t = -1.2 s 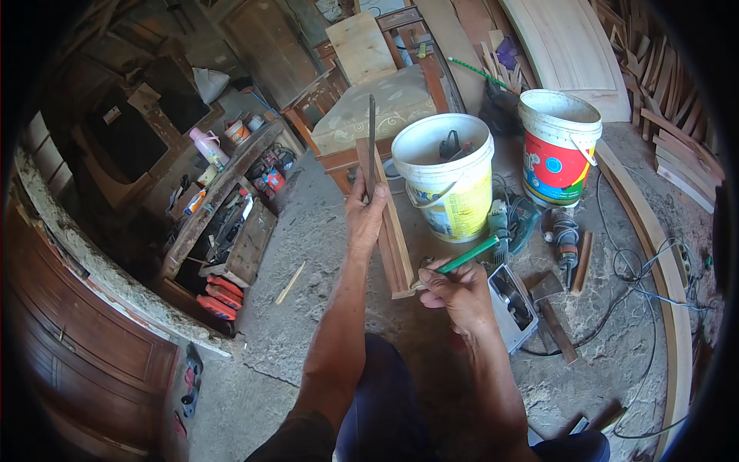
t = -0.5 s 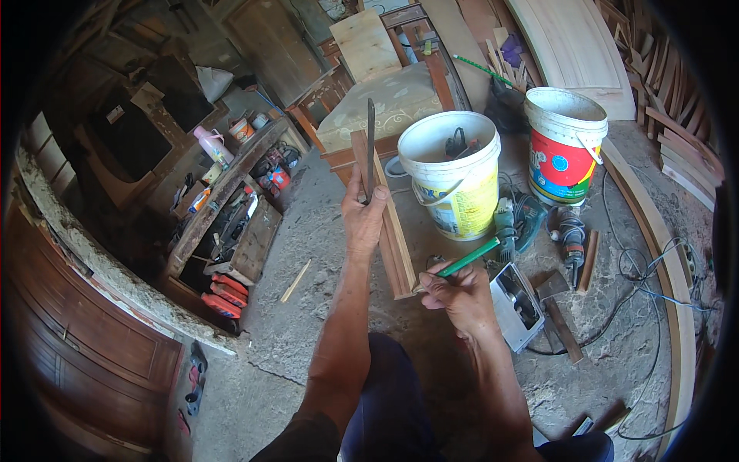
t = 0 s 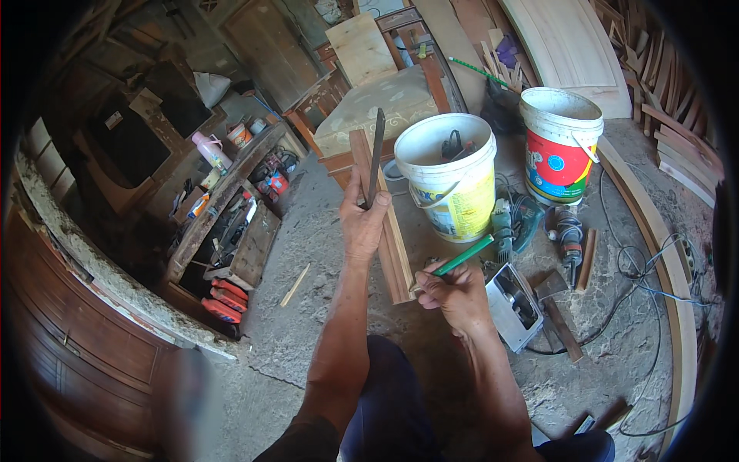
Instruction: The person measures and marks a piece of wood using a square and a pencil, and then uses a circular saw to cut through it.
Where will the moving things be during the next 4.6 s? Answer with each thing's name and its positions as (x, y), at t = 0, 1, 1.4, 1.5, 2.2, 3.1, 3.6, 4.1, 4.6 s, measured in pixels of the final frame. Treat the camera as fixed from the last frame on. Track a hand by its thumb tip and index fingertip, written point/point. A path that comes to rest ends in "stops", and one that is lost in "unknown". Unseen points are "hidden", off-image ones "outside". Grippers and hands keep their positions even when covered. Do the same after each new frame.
short wooden block: (383, 217) (389, 218) (410, 222) (419, 223) (472, 242) (475, 247) (410, 210) (362, 207) (370, 219)
metal try square: (376, 162) (384, 172) (412, 188) (420, 195) (471, 267) (472, 271) (397, 171) (309, 155) (319, 161)
green pencil: (456, 261) (457, 251) (470, 230) (477, 223) (528, 170) (538, 155) (468, 246) (477, 264) (479, 255)
left hand: (383, 191)/(362, 169) (398, 199)/(365, 171) (424, 215)/(388, 172) (434, 221)/(395, 171) (489, 274)/(452, 188) (488, 275)/(455, 192) (416, 195)/(388, 165) (339, 168)/(351, 173) (332, 179)/(369, 192)
right hand: (419, 276)/(422, 276) (421, 264)/(422, 265) (435, 236)/(436, 240) (441, 229)/(441, 232) (494, 170)/(493, 173) (505, 154)/(504, 158) (435, 255)/(437, 259) (445, 271)/(445, 272) (449, 259)/(449, 260)

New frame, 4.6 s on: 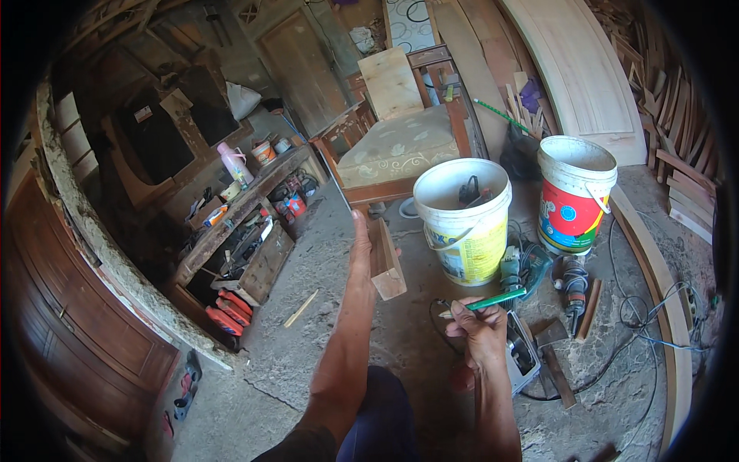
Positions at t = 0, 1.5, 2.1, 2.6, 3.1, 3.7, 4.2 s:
short wooden block: (385, 256) (385, 271) (383, 272) (397, 272) (460, 282) (451, 253) (475, 273)
metal try square: (342, 194) (366, 214) (365, 214) (373, 228) (477, 246) (494, 218) (542, 275)
green pencil: (485, 303) (493, 299) (490, 300) (533, 299) (551, 315) (515, 327) (512, 326)
left hand: (353, 214)/(386, 230) (367, 230)/(398, 251) (363, 229)/(402, 251) (362, 228)/(432, 243) (437, 244)/(498, 272) (445, 250)/(440, 230) (473, 294)/(468, 252)
right hand: (456, 304)/(456, 304) (468, 299)/(469, 300) (463, 300)/(464, 301) (520, 284)/(514, 281) (547, 289)/(534, 291) (516, 304)/(509, 301) (508, 305)/(504, 301)

